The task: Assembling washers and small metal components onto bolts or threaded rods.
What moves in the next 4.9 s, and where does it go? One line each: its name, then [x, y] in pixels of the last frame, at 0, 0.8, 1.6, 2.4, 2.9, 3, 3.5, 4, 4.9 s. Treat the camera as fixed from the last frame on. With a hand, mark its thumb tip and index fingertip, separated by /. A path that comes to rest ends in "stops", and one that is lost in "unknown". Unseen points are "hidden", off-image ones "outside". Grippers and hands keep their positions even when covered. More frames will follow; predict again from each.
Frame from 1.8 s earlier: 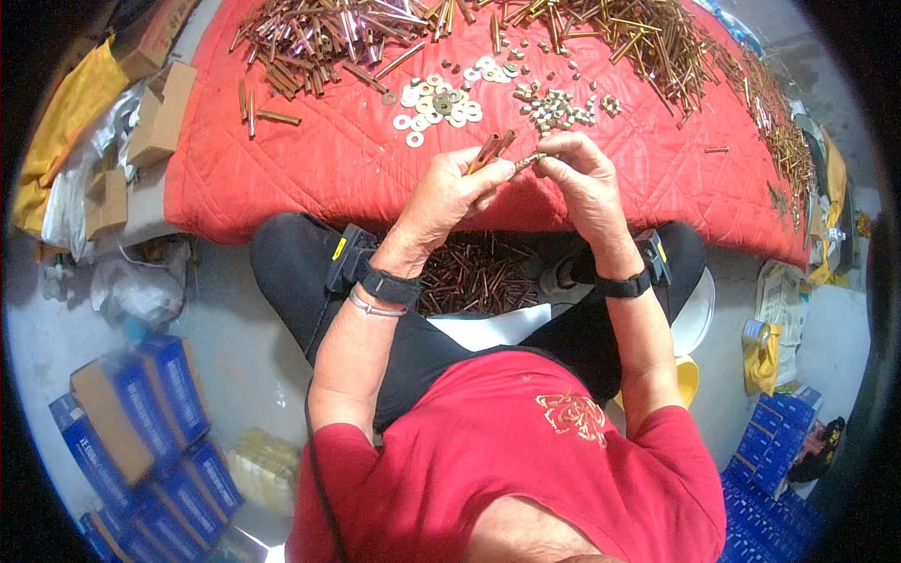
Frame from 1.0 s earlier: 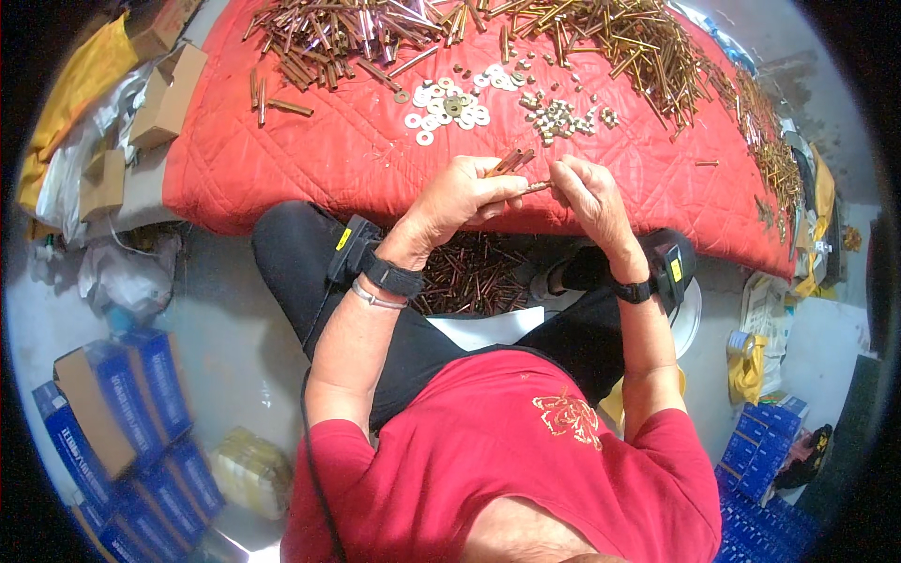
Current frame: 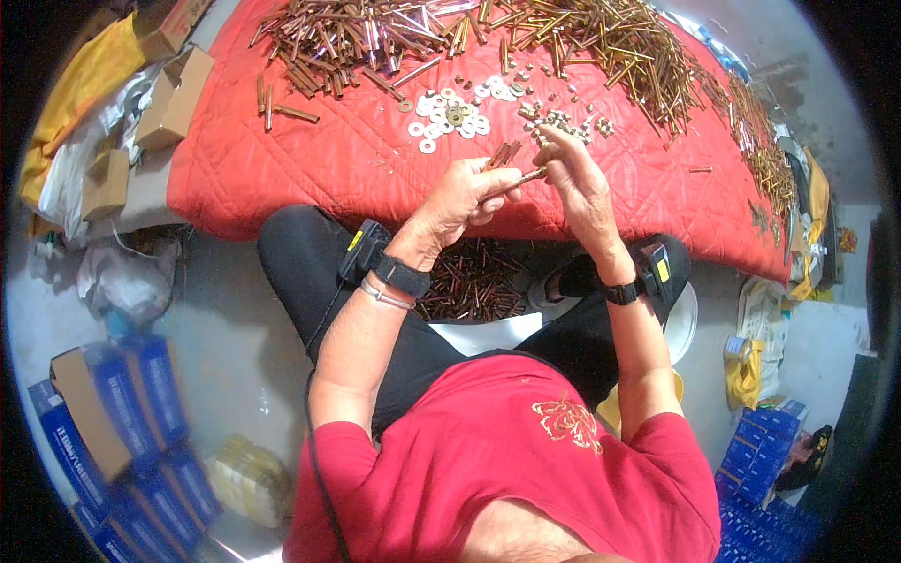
bunch of copper sleeves: [501, 156] [505, 159] [489, 162] [488, 176] [425, 153] [421, 151] [434, 145] [433, 151] [441, 147]
copper sleeve anchor bolt: [521, 180] [518, 189] [501, 188] hidden hidden hidden hidden hidden hidden
brass bolt: [700, 170] [700, 170] [700, 170] [691, 170] [504, 126] [474, 126] [524, 156] [502, 152] [502, 157]
left hand: [514, 175]/[512, 188] [515, 173]/[515, 191] [503, 183]/[500, 203] [501, 186]/[499, 202] [419, 126]/[437, 135] [412, 122]/[430, 130] [437, 124]/[449, 129] [442, 131]/[445, 122] [455, 139]/[459, 131]
right hand: [550, 157]/[549, 130] [552, 161]/[551, 130] [526, 177]/[513, 145] [696, 169]/[696, 164] [500, 141]/[496, 122] [467, 132]/[463, 113] [532, 163]/[531, 153] [516, 156]/[510, 151] [502, 152]/[503, 145]

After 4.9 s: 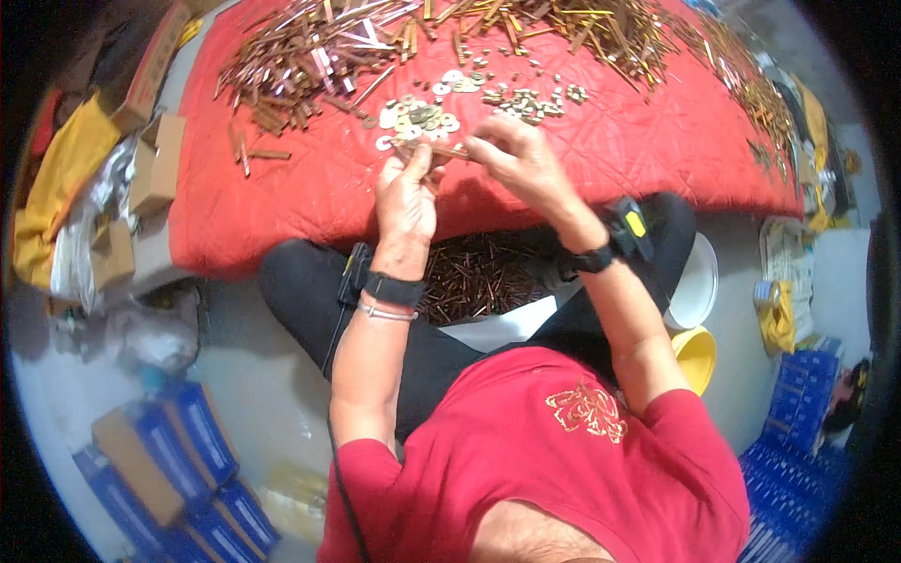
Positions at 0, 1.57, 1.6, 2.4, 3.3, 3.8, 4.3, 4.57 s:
bunch of copper sleeves: [411, 156] [452, 163] [451, 164] [464, 173] [458, 164] stops
copper sleeve: [442, 149] [489, 166] [490, 168] [502, 174] [495, 165] stops
left hand: [422, 145]/[425, 136] [477, 165]/[485, 170] [477, 165]/[485, 170] [496, 176]/[496, 188] [486, 165]/[491, 174] stops
right hand: [469, 148]/[470, 140] [512, 153]/[505, 147] [515, 156]/[508, 150] [517, 154]/[520, 165] [507, 148]/[495, 114] [506, 149]/[499, 114] [505, 154]/[500, 113] [506, 143]/[501, 108]

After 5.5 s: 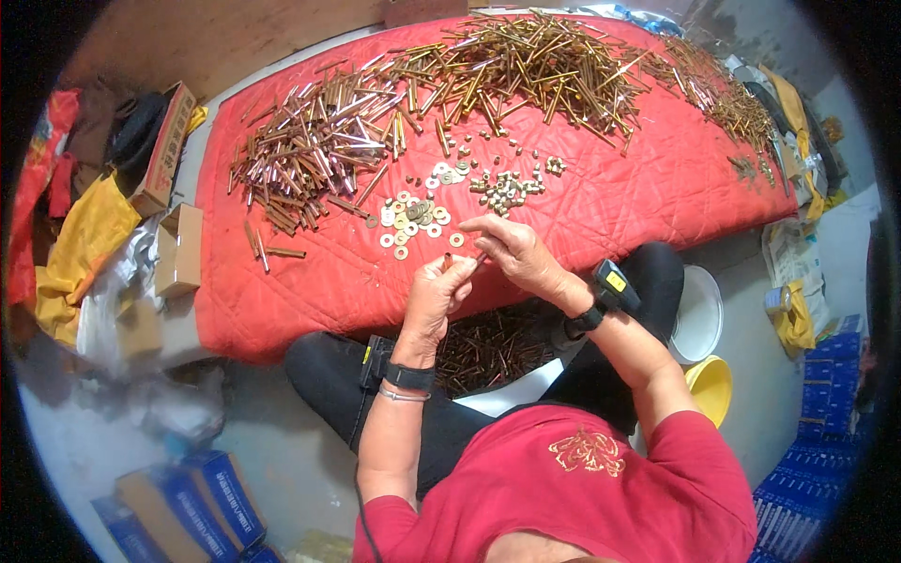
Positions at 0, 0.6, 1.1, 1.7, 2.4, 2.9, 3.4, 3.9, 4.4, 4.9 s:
bunch of copper sleeves: [446, 262] [429, 188] [430, 144] [405, 185] [374, 242] [385, 239] hidden hidden hidden [410, 247]
copper sleeve: [442, 138] [442, 138] [411, 168] [367, 215] [400, 227] [411, 240] [458, 262] [456, 242] [408, 241] [447, 233]
brass bolt: hidden hidden hidden [431, 182] [474, 236] [477, 231] [486, 249] hidden hidden hidden
flat metal washer: [456, 239] [456, 239] [456, 239] [456, 239] [463, 239] [469, 245] [477, 254] hidden hidden hidden
left hand: [467, 259]/[474, 270] [441, 185]/[436, 189] [438, 158]/[419, 156] [365, 202]/[373, 201] [397, 218]/[400, 214] [407, 223]/[419, 218] [447, 257]/[458, 258] [431, 229]/[442, 226] [405, 226]/[428, 224] [441, 232]/[444, 238]
right hand: [479, 241]/[465, 225] [518, 114]/[510, 102] [510, 114]/[507, 105] [452, 179]/[452, 176] [484, 238]/[483, 233] [481, 234]/[475, 224] [498, 252]/[485, 243] [475, 203]/[460, 200] [464, 163]/[468, 154] [481, 200]/[468, 193]

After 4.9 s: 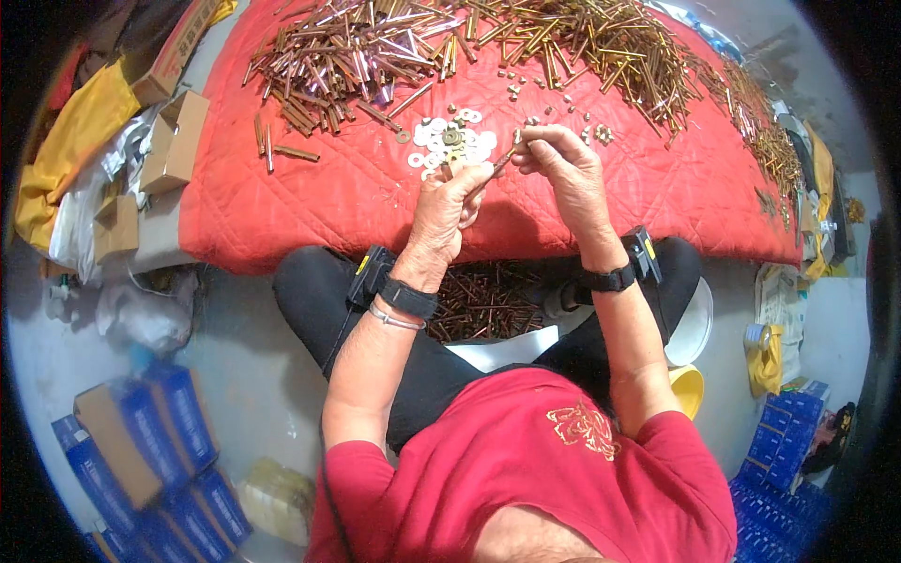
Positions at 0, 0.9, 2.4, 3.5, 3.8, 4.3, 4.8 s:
copper sleeve: [497, 166] [506, 170] [509, 181] [499, 194] [504, 192] [506, 184] [516, 188]
small metal nut: [518, 142] [522, 158] [526, 172] hidden hidden hidden hidden
left hand: [485, 165]/[486, 171] [492, 171]/[499, 174] [503, 179]/[506, 187] [503, 182]/[504, 191] [496, 184]/[496, 197] [496, 179]/[493, 188] [515, 187]/[508, 192]
right hand: [536, 143]/[524, 133] [530, 164]/[525, 148] [528, 162]/[529, 129] [532, 165]/[532, 133] [522, 177]/[513, 154] [522, 165]/[509, 146] [522, 167]/[513, 143]

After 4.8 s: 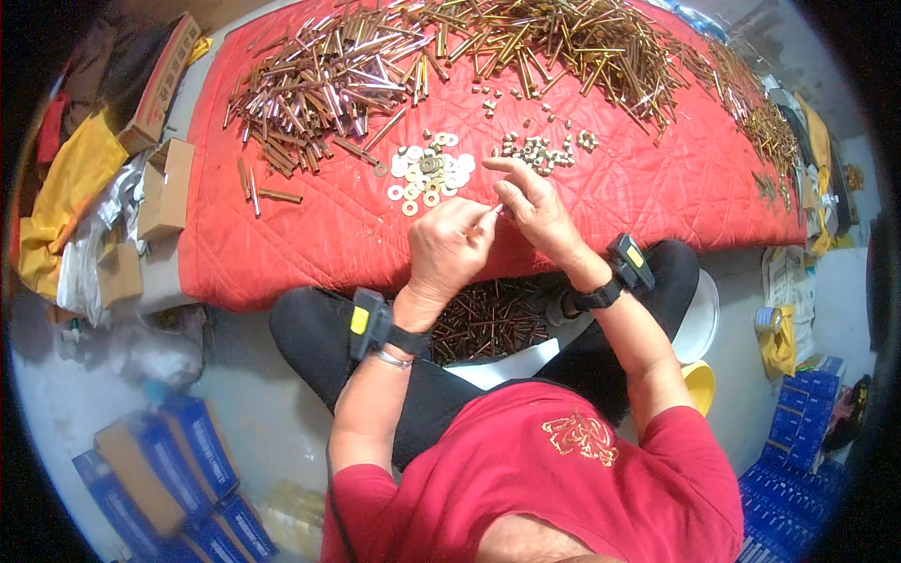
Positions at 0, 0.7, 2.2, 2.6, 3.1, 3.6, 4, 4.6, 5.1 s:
bunch of copper sleeves: hidden hidden [392, 187] [387, 194] [397, 197] [408, 197] [417, 198] [432, 199] [449, 207]
copper sleeve: [384, 129] [389, 120] [416, 172] [418, 178] [435, 182] [431, 200] [434, 198] [479, 194] [494, 206]
brass bolt: hidden hidden [497, 183] [485, 176] [472, 189] hidden hidden hidden hidden
left hand: [492, 211]/[487, 217] [378, 146]/[378, 131] [424, 174]/[426, 172] [421, 178]/[423, 175] [430, 177]/[433, 181] [431, 194]/[443, 192] [428, 177]/[454, 186] [467, 194]/[481, 198] [488, 212]/[490, 217]
right hand: [499, 187]/[487, 164] [528, 71]/[534, 61] [505, 185]/[500, 180] [494, 182]/[485, 177] [480, 195]/[472, 183] [493, 136]/[486, 130] [522, 129]/[517, 127] [503, 179]/[496, 167] [503, 184]/[512, 193]

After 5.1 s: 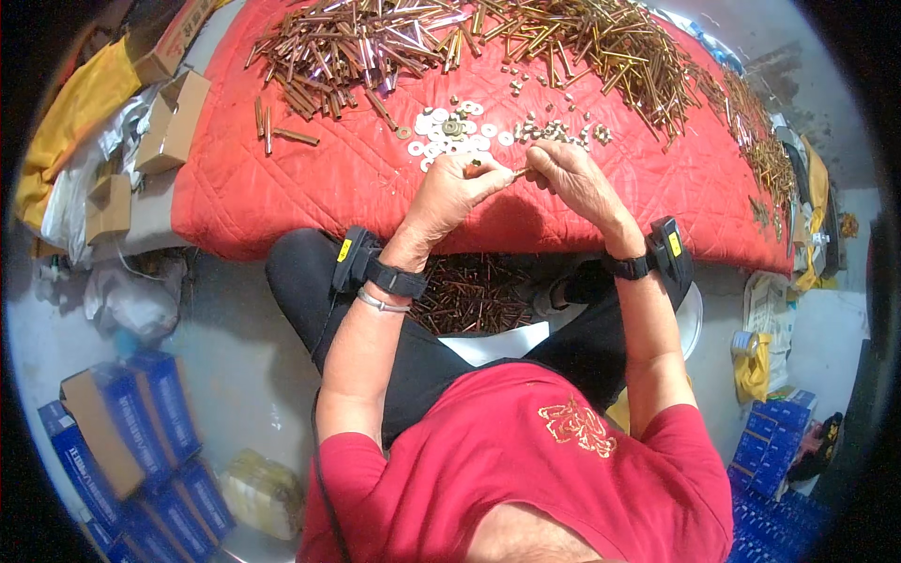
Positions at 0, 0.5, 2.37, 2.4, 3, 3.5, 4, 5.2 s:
bunch of copper sleeves: [473, 167] [463, 163] [472, 171] [469, 168] [420, 140] [388, 123] [374, 128] [427, 163]
copper sleeve: [517, 173] [517, 165] [516, 179] [518, 174] [526, 237] hidden hidden hidden
copper sleeve: [380, 110] [380, 110] [380, 110] [380, 110] [380, 110] [375, 110] [398, 112] [436, 132]
brass bolt: hidden hidden hidden hidden hidden [575, 94] hidden [503, 147]
left hand: [510, 177]/[510, 184] [502, 170]/[502, 177] [507, 176]/[512, 180] [506, 176]/[511, 181] [516, 218]/[519, 192] [388, 124]/[369, 109] [399, 116]/[402, 119] [425, 123]/[441, 122]
right hand: [528, 155]/[532, 167] [536, 154]/[528, 176] [527, 159]/[514, 143] [528, 161]/[516, 144] [537, 184]/[527, 191] [587, 84]/[578, 75] [556, 124]/[549, 102] [509, 161]/[501, 142]

